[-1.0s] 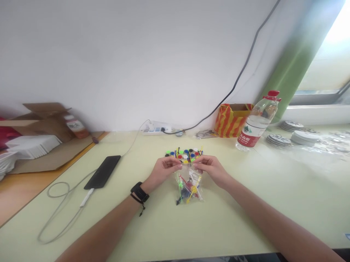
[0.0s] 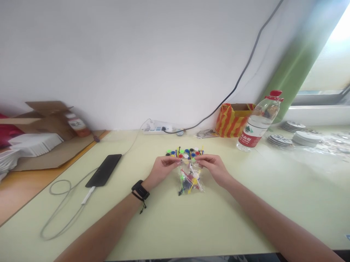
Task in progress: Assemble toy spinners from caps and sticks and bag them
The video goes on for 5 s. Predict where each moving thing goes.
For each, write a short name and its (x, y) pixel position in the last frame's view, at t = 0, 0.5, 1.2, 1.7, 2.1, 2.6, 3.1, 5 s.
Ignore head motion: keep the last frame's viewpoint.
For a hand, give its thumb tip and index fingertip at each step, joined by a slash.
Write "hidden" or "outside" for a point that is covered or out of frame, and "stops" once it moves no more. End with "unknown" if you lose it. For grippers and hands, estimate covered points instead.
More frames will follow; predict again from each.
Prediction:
clear plastic bag of spinners: (190, 179) (189, 178) (189, 178) (188, 176) (188, 178) (190, 187) (191, 186) (236, 159)
left hand: (181, 164)/(181, 162) (181, 164)/(181, 159) (182, 164)/(181, 164) (180, 162)/(180, 162) (183, 166)/(184, 161) (189, 172)/(191, 173) (187, 169)/(185, 173) unknown
right hand: (198, 161)/(195, 160) (196, 162)/(194, 158) (196, 162)/(194, 161) (197, 162)/(194, 160) (195, 164)/(193, 160) (190, 171)/(189, 174) (195, 170)/(203, 177) unknown

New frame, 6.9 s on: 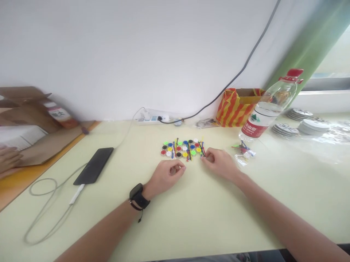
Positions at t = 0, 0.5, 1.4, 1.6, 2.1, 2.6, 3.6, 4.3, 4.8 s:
yellow spinner cap: (199, 150) (199, 150) (199, 150) (199, 150) (199, 150) (199, 150) (188, 164) (184, 166) (185, 166)
yellow spinner stick: hidden hidden hidden hidden hidden hidden (192, 164) (184, 160) (179, 168)
black spinner stick: (202, 149) (202, 149) (207, 149) (207, 149) (210, 149) stops
left hand: (183, 168)/(183, 172) (185, 172)/(185, 177) (185, 173)/(185, 177) (185, 173)/(185, 178) (185, 173)/(185, 177) (185, 174)/(185, 178) (188, 168)/(189, 158) (189, 170)/(190, 163) (190, 169)/(193, 163)
right hand: (204, 159)/(208, 161) (205, 158)/(209, 161) (212, 145)/(206, 143) (207, 142)/(204, 143) (215, 139)/(212, 142) (217, 133)/(215, 133) (192, 167)/(190, 166) (193, 164)/(185, 162) (190, 168)/(186, 164)

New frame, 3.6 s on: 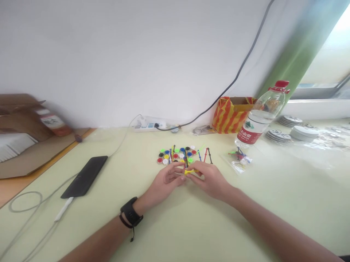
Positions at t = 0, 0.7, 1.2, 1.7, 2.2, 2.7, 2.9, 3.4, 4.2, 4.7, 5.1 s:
yellow spinner cap: (187, 172) (182, 174) (184, 174) (183, 175) (183, 175) (184, 172) (184, 172) (185, 172) (176, 163) (173, 160) (180, 166)
yellow spinner stick: (191, 172) (182, 167) (177, 176) (176, 178) (175, 180) (184, 176) (185, 176) (185, 175) (175, 169) (176, 163) (183, 170)
left hand: (187, 176)/(188, 165) (187, 178)/(188, 171) (189, 177)/(192, 171) (188, 177)/(189, 173) (186, 177)/(186, 175) (183, 173)/(184, 169) (183, 173)/(183, 168) (184, 174)/(185, 169) (174, 165)/(177, 159) (170, 159)/(172, 166) (177, 166)/(179, 163)
right hand: (190, 175)/(188, 173) (192, 171)/(184, 169) (189, 176)/(185, 172) (187, 176)/(187, 173) (188, 174)/(187, 173) (190, 172)/(186, 169) (192, 169)/(189, 175) (188, 173)/(191, 173) (197, 162)/(198, 164) (198, 160)/(200, 162) (194, 165)/(194, 165)

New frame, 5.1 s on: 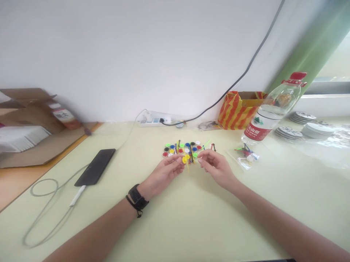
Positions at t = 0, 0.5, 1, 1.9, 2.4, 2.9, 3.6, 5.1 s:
yellow spinner cap: (185, 160) (185, 164) (186, 165) (188, 167) (187, 166) (189, 167) stops
yellow spinner stick: (188, 164) (181, 161) (184, 170) (188, 169) (186, 169) (190, 175) (187, 168) (190, 169)
left hand: (182, 160)/(184, 158) (184, 163)/(187, 160) (184, 164)/(185, 161) (188, 168)/(191, 164) (186, 167)/(187, 161) (188, 170)/(189, 163) (187, 166)/(188, 163) (188, 167)/(183, 163)
right hand: (199, 160)/(199, 160) (196, 167)/(191, 160) (196, 171)/(194, 148) (192, 170)/(190, 166) (195, 166)/(192, 167) (193, 169)/(194, 165) (196, 174)/(190, 162) (193, 171)/(195, 168)

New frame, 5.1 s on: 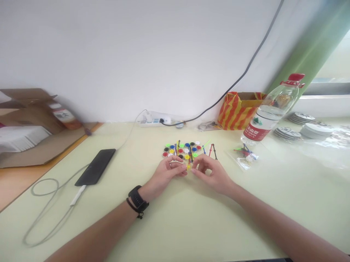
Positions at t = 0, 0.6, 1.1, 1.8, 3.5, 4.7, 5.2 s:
yellow spinner cap: (189, 167) (190, 170) (195, 177) (228, 157) (232, 157) stops
yellow spinner stick: (189, 168) (191, 168) (193, 174) (226, 153) (227, 156) hidden hidden
left hand: (187, 167)/(183, 163) (190, 169)/(189, 171) (182, 164)/(181, 164) (183, 166)/(182, 166) (184, 166)/(183, 167) (185, 168)/(184, 168) (186, 169)/(185, 169)
right hand: (193, 170)/(194, 167) (194, 173)/(195, 177) (199, 182)/(203, 184) (230, 158)/(234, 162) unknown

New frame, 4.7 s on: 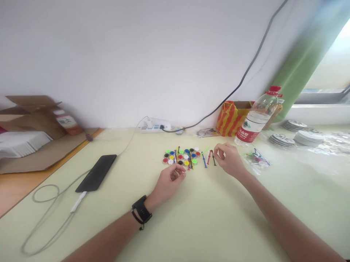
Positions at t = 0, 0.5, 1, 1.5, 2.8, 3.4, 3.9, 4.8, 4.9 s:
left hand: (186, 174)/(185, 174) (186, 174)/(185, 175) (187, 175)/(186, 175) (187, 175)/(186, 176) (170, 169)/(177, 164) (174, 167)/(179, 165) (171, 173)/(179, 174) (184, 168)/(174, 178) (185, 169)/(174, 178)
right hand: (218, 155)/(217, 156) (214, 158)/(206, 155) (207, 162)/(203, 157) (207, 161)/(205, 157) (208, 161)/(202, 161) (211, 161)/(203, 160) (209, 159)/(202, 158) (210, 161)/(202, 161) (211, 161)/(204, 162)

